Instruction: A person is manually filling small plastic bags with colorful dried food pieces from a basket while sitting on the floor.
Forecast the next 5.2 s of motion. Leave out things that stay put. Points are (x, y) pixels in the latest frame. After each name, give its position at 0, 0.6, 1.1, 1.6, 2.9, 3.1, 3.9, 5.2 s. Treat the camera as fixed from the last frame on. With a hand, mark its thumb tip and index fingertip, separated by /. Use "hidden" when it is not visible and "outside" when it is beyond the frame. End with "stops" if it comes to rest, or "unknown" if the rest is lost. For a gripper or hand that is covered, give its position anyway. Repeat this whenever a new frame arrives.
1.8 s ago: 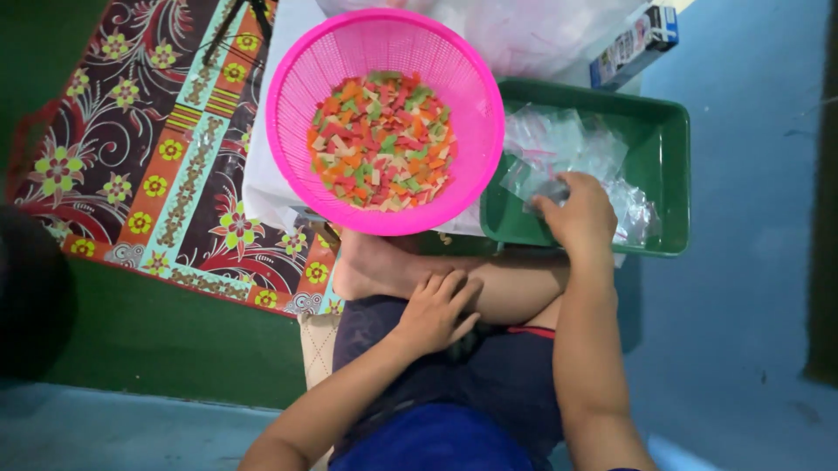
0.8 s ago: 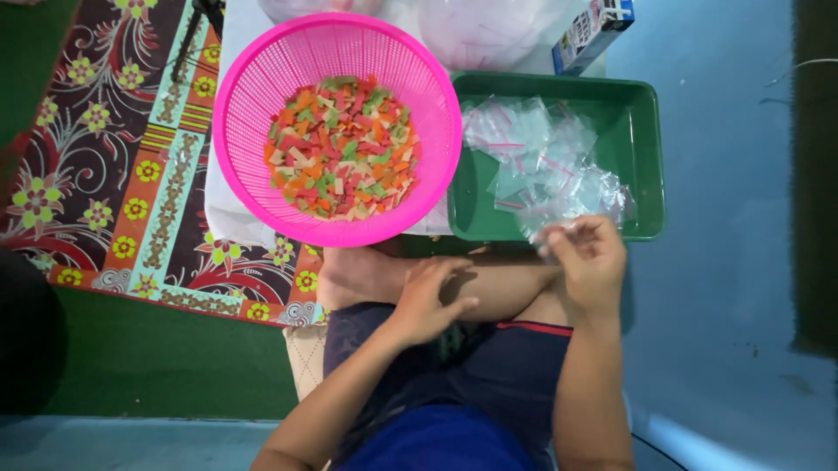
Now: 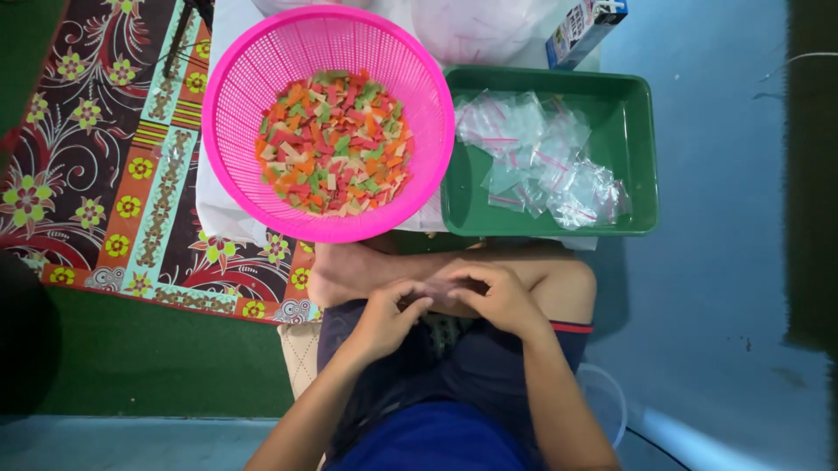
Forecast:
small clear zip bag: (440, 288) (434, 272) (443, 265) (432, 265) (402, 311) (389, 318) (263, 181) (322, 171)
left hand: (428, 299)/(430, 290) (424, 286)/(422, 278) (429, 297)/(428, 290) (423, 287)/(423, 285) (395, 312)/(393, 308) (382, 316)/(379, 312) (265, 208)/(254, 195) (314, 184)/(296, 158)
right hand: (450, 295)/(447, 276) (441, 288)/(462, 284) (428, 295)/(439, 285) (434, 296)/(440, 290) (380, 184)/(372, 152) (393, 199)/(397, 175) (371, 140)/(361, 125) (340, 166)/(339, 158)

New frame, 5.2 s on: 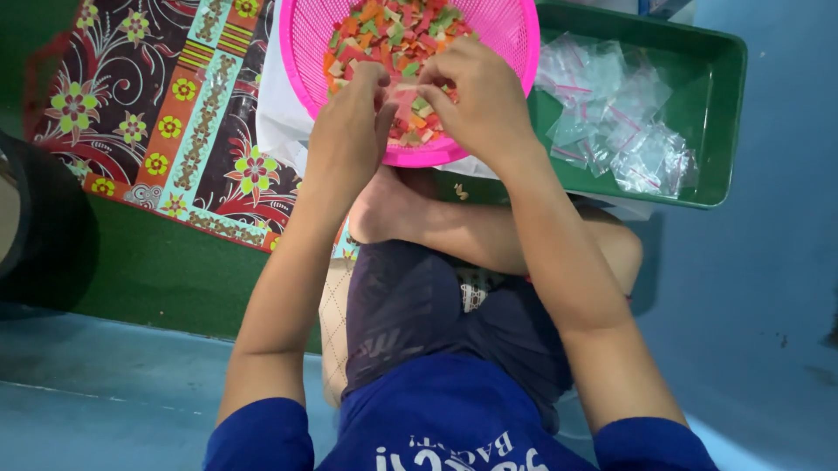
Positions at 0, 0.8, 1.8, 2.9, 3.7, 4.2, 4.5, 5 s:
small clear zip bag: (403, 97) (390, 98) (409, 95) (443, 164) hidden hidden hidden hidden
left hand: (391, 112)/(380, 79) (391, 107)/(375, 82) (401, 112)/(394, 82) (430, 166)/(439, 165) (470, 246)/(464, 209) (478, 251)/(473, 214) (479, 249)/(478, 210) (480, 239)/(476, 199)
right hand: (424, 94)/(425, 84) (432, 118)/(431, 116) (420, 110)/(421, 71) (444, 172)/(453, 167) unknown

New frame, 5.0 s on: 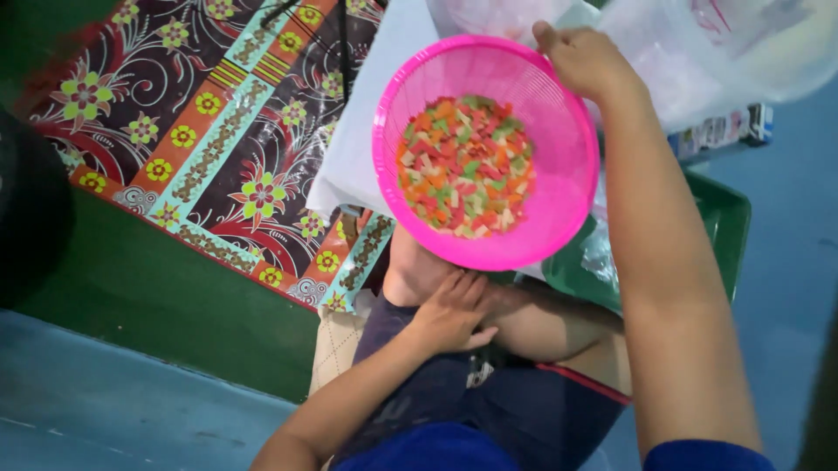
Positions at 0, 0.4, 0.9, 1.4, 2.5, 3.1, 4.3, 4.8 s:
left hand: (492, 327)/(496, 288) (496, 324)/(500, 284) (496, 326)/(502, 279) (493, 325)/(498, 286) (496, 327)/(501, 286) (498, 323)/(502, 282) (480, 310)/(487, 283) (494, 326)/(497, 289)
right hand: (544, 29)/(550, 55) (522, 25)/(538, 59) (580, 32)/(579, 21) (576, 9)/outside (554, 30)/(551, 49) (540, 22)/(552, 46) (540, 414)/(475, 343) outside

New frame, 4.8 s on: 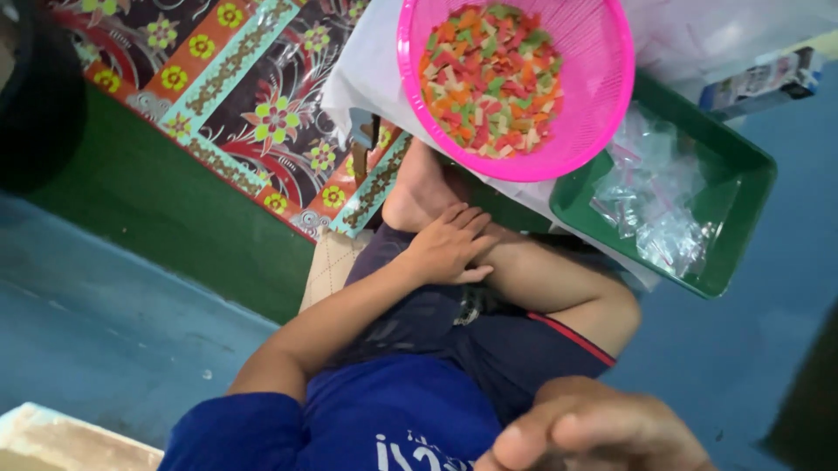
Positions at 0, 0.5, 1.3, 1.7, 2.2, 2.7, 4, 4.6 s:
left hand: (486, 267)/(495, 229) (487, 268)/(497, 229) (488, 266)/(494, 233) (487, 263)/(494, 227) (489, 262)/(497, 226) (486, 260)/(496, 221) (520, 281)/(529, 255) (594, 208)/(590, 210)
right hand: (630, 465)/(565, 427) (615, 464)/(544, 465) (544, 454)/(552, 462) (505, 444)/(520, 440) (445, 445)/(453, 445) (417, 372)/(414, 378) (494, 369)/(488, 355) (503, 371)/(519, 371)

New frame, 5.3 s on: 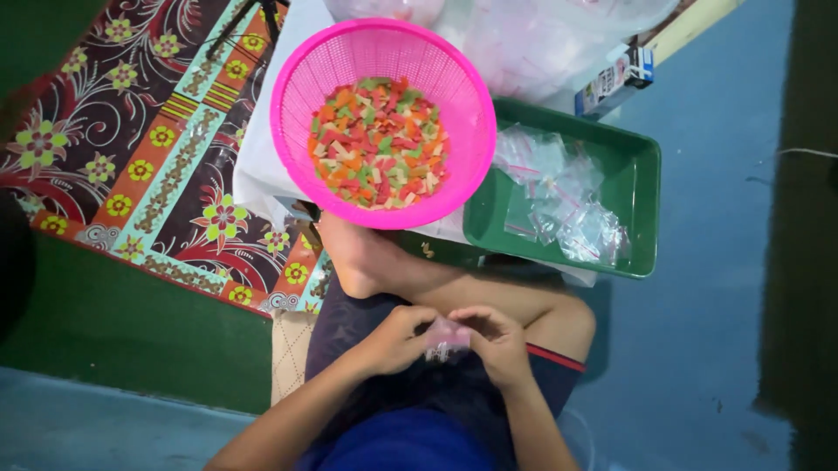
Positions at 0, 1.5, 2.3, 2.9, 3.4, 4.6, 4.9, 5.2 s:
small clear zip bag: (446, 338) (384, 283) (378, 272) (313, 227) (315, 221) (356, 175) (360, 179) (359, 186)
left hand: (439, 340)/(438, 341) (388, 319)/(385, 317) (360, 292)/(374, 279) (307, 239)/(301, 231) (309, 232)/(304, 225) (357, 193)/(343, 154) (359, 194)/(344, 157) (356, 198)/(344, 171)
right hand: (463, 332)/(461, 317) (397, 316)/(398, 308) (396, 266)/(400, 256) (384, 206)/(388, 194) (372, 211)/(376, 204) (368, 175)/(359, 152) (370, 167)/(360, 149) (372, 183)/(366, 168)

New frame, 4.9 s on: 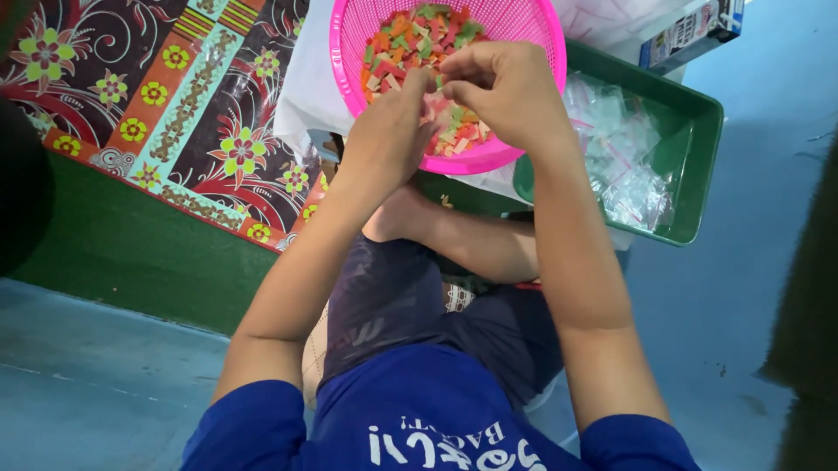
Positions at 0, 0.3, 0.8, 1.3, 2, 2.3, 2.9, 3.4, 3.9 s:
small clear zip bag: (436, 110) (435, 118) (451, 133) (480, 189) (480, 228) (658, 166) hidden hidden hidden
left hand: (432, 126)/(424, 84) (430, 130)/(423, 100) (448, 145)/(444, 140) (464, 200)/(469, 176) (473, 235)/(472, 227) (447, 241)/(440, 212) (453, 234)/(436, 203) stops
right hand: (453, 95)/(445, 74) (454, 113)/(451, 96) (460, 153)/(462, 123) (489, 191)/(493, 179) (481, 228)/(483, 229) (716, 183)/(707, 180) (563, 58)/outside (559, 185)/(569, 168) (584, 179)/(583, 175)

